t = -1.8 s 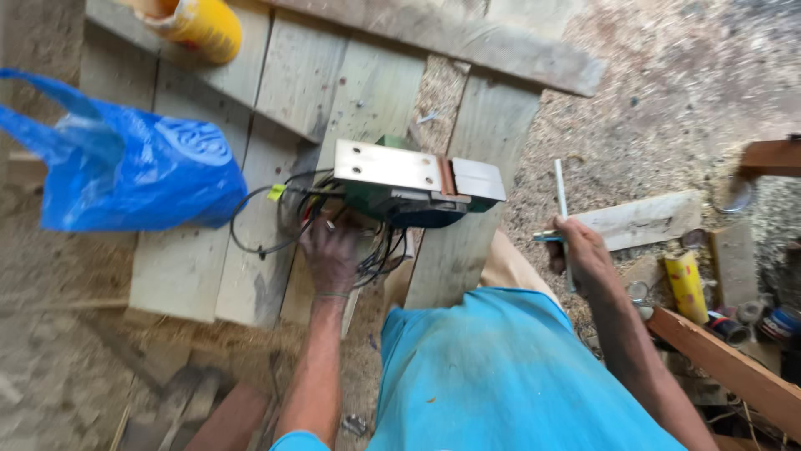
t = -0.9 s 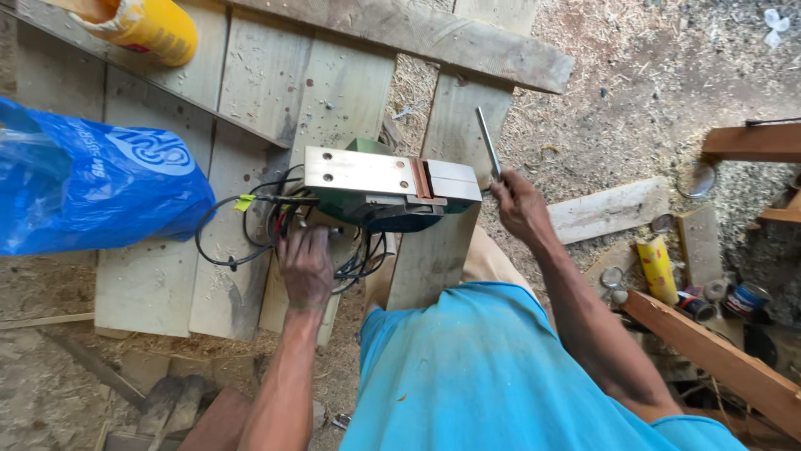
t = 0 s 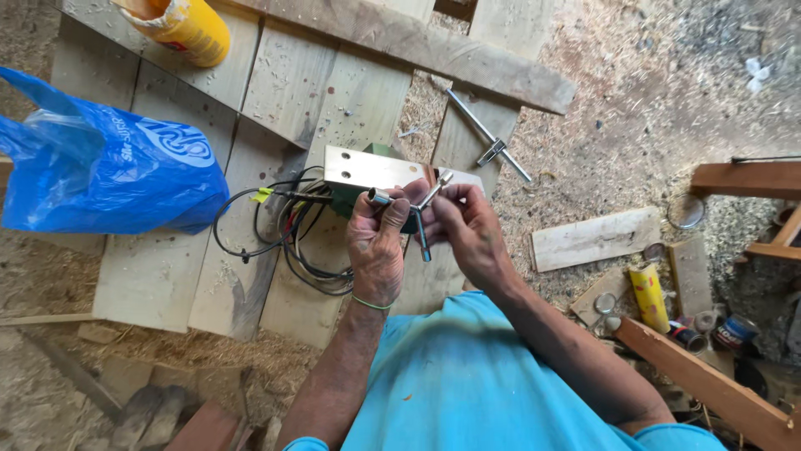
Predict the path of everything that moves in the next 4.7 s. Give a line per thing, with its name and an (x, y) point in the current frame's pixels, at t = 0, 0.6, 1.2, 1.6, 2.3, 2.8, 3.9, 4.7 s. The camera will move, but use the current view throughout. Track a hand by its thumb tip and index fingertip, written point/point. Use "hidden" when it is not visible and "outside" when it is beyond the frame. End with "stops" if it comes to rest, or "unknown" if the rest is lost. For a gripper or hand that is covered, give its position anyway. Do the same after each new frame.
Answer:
Y-shaped three-way socket wrench: (416, 209) (453, 178) (485, 161) (533, 119) (451, 173) (460, 160) hidden (449, 180)
green electric planer with silver sole and black cord: (398, 179) (398, 179) (398, 179) (398, 179) (398, 179) (427, 140) (383, 22) (441, 167)
left hand: (400, 196)/(399, 189) (449, 210)/(436, 175) (419, 225)/(434, 222) (426, 232)/(436, 227) (423, 235)/(443, 229) (421, 229)/(434, 223) (498, 165)/(487, 168) (456, 243)/(439, 182)
right hand: (442, 194)/(438, 190) (460, 167)/(450, 175) (502, 169)/(483, 173) (556, 127)/(528, 105) (450, 168)/(453, 160) (454, 166)/(453, 174) (452, 195)/(447, 182) (452, 135)/(459, 147)

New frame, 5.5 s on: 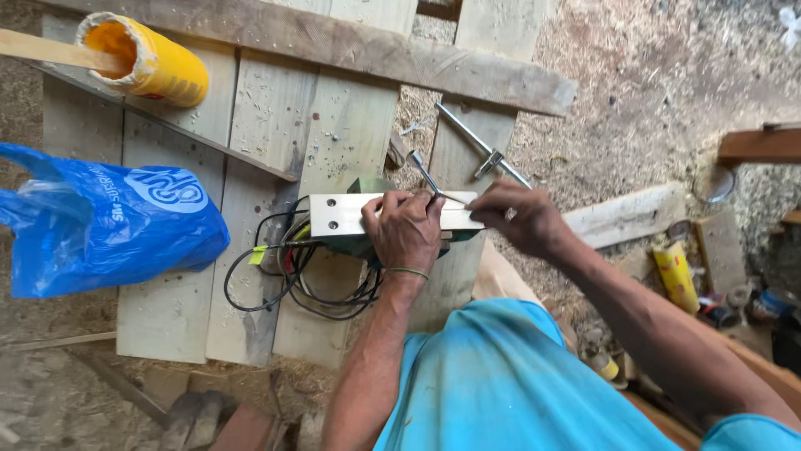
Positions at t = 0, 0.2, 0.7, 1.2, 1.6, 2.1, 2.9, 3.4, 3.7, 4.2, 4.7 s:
Y-shaped three-way socket wrench: (438, 193) (446, 188) (435, 168) (433, 188) (433, 185) (430, 189) (429, 199) (429, 198) (432, 198) (436, 198) (441, 199)
left hand: (444, 201)/(433, 198) (437, 203)/(431, 200) (434, 208)/(429, 196) (435, 203)/(429, 199) (433, 203)/(432, 198) (431, 201)/(424, 198) (427, 203)/(420, 206) (429, 203)/(421, 199) (435, 211)/(427, 202) stops
right hand: (482, 217)/(480, 209) (450, 148)/(441, 142) (424, 218)/(419, 211) (410, 155)/(407, 155) (466, 171)/(465, 168) (435, 217)/(437, 211) (432, 158)/(439, 184) (451, 204)/(455, 217) (399, 185)/(400, 187) (403, 197)/(411, 200) (402, 142)/(408, 161)

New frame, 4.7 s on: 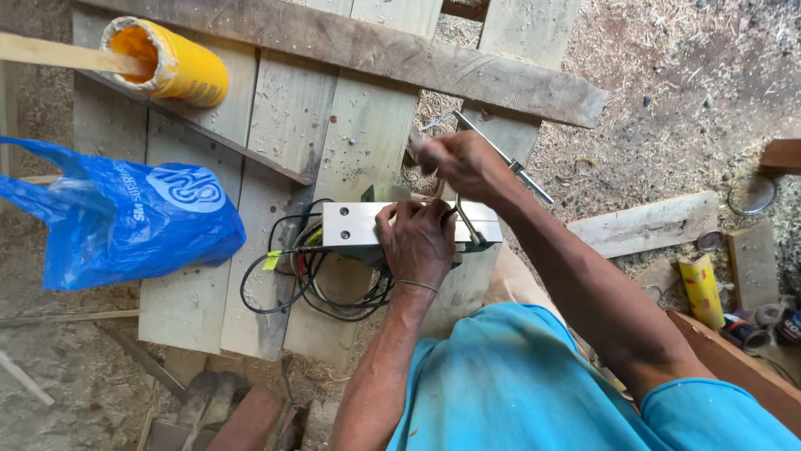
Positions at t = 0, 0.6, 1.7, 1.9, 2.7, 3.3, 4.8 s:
Y-shaped three-way socket wrench: (457, 204) (446, 211) (462, 201) (466, 200) (455, 169) (446, 180) (487, 271)
right hand: (420, 145)/(425, 163) (457, 203)/(445, 200) (474, 262)/(476, 244) (477, 212)/(500, 217) (465, 203)/(457, 202) (458, 194)/(462, 189) (499, 280)/(506, 264)

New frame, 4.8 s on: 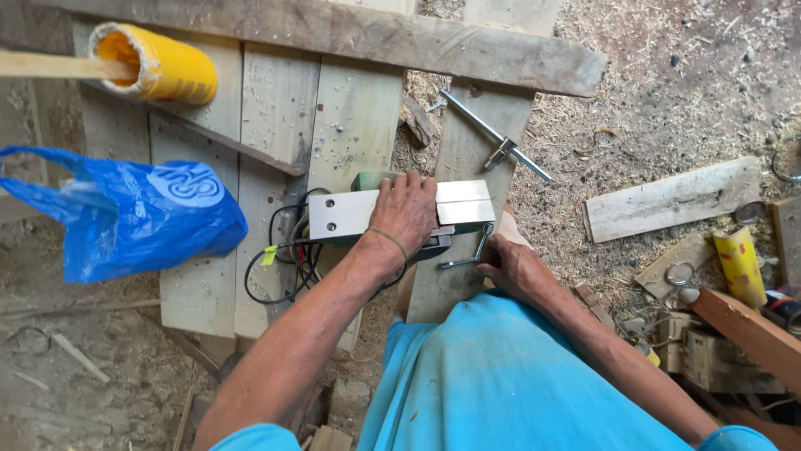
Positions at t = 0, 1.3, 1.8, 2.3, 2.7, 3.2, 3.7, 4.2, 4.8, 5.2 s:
metal T-handle socket wrench: (504, 145) (519, 165) (504, 191) (413, 180) (396, 193) (406, 183) (403, 186) (401, 191) (438, 195) (423, 193)
green electric planer with silver sole and black cord: (399, 214) (400, 227) (399, 224) (399, 224) (398, 222) (377, 226) (369, 232) (351, 217) (355, 220) (363, 221)
left hand: (433, 198)/(424, 187) (440, 205)/(425, 195) (411, 158)/(404, 175) (370, 203)/(348, 188) (400, 271)/(407, 261) (391, 265)/(383, 246) (404, 164)/(384, 179) (388, 252)/(385, 224) (403, 266)/(391, 240) (403, 257)/(395, 247)
right hand: (482, 270)/(490, 253) (513, 164)/(510, 178) (495, 184)/(494, 202) (401, 184)/(421, 187) (379, 200)/(395, 197) (399, 182)/(412, 182) (403, 194)/(409, 187) (413, 158)/(411, 132) (420, 178)/(424, 188) (401, 179)/(412, 193)

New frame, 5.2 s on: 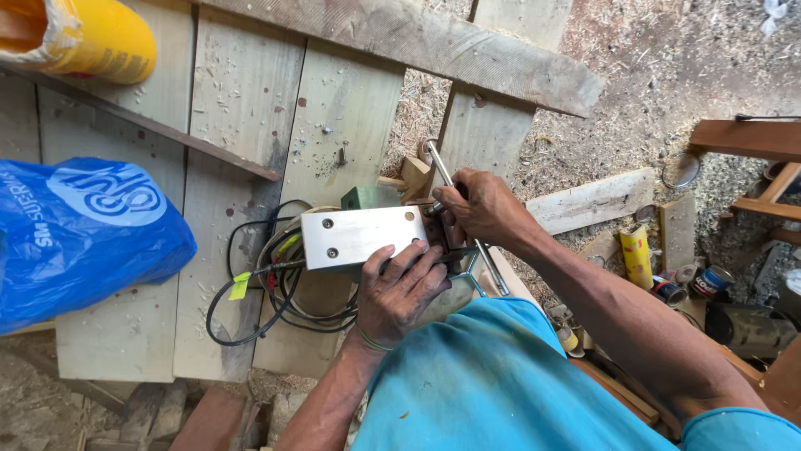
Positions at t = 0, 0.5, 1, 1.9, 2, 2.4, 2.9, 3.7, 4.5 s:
right hand: (438, 191)/(445, 206) (439, 200)/(452, 202) (441, 198)/(452, 199) (433, 203)/(451, 203) (436, 198)/(454, 204) (431, 206)/(439, 202) (428, 214)/(440, 199) (461, 211)/(436, 209) (458, 191)/(447, 189)

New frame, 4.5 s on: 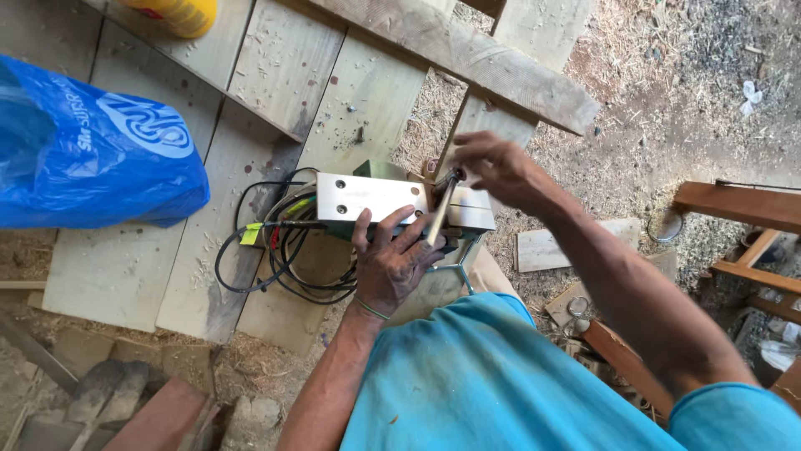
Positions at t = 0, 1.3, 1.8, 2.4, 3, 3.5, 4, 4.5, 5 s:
metal T-handle socket wrench: (453, 179) (423, 180) (429, 176) (443, 150) (454, 176) (451, 161) (456, 170) (463, 178) (452, 170)
left hand: (440, 249)/(437, 239) (442, 246)/(438, 236) (445, 244)/(439, 233) (441, 249)/(436, 236) (422, 217)/(371, 185) (474, 253)/(468, 240) (447, 199)/(443, 184) (452, 274)/(450, 260) (438, 189)/(443, 152)
right hand: (457, 161)/(447, 162) (423, 157)/(429, 158) (422, 170)/(434, 165) (447, 170)/(448, 170) (462, 178)/(450, 184) (449, 173)/(445, 161) (470, 135)/(475, 168) (479, 213)/(478, 209) (467, 167)/(451, 167)

